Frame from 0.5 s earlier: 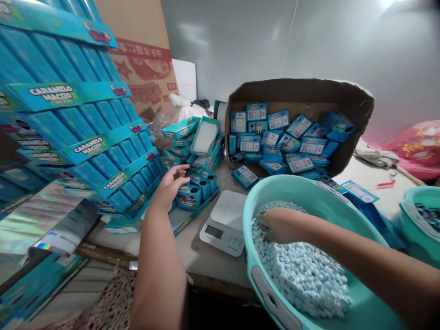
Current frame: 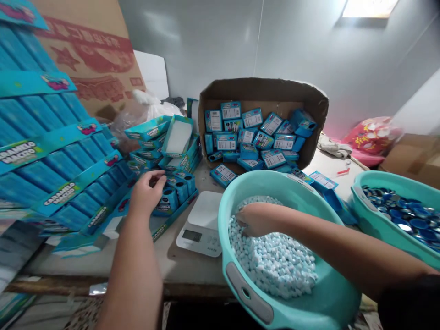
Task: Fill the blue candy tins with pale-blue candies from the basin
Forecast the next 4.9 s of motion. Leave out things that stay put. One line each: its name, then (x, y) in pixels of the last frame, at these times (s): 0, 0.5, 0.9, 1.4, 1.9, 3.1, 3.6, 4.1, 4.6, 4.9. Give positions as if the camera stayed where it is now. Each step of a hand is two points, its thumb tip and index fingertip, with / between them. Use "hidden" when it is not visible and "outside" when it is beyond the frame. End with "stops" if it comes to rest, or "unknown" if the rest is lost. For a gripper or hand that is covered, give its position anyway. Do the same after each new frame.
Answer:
blue candy tin with a round opening: (165, 201) (170, 188) (169, 189) (172, 191) (166, 185) (161, 195) stops
blue candy tin with a white label: (223, 175) (223, 175) (223, 175) (223, 175) (217, 176) (247, 183) (250, 204) (244, 190) (252, 178) (237, 198)
left hand: (165, 175)/(164, 171) (180, 190)/(141, 170) (179, 191)/(151, 166) (183, 194)/(164, 173) (175, 180)/(174, 172) (231, 167)/(241, 166) (207, 160)/(228, 157) (211, 160)/(239, 158) (209, 160)/(237, 157) (205, 160)/(237, 158)
right hand: (247, 233)/(244, 227) (246, 235)/(244, 228) (246, 235)/(243, 229) (235, 180)/(234, 184) (220, 187)/(213, 165) (255, 193)/(241, 176) (250, 212)/(254, 203) (237, 200)/(243, 191) (243, 186)/(244, 172) (238, 205)/(232, 190)

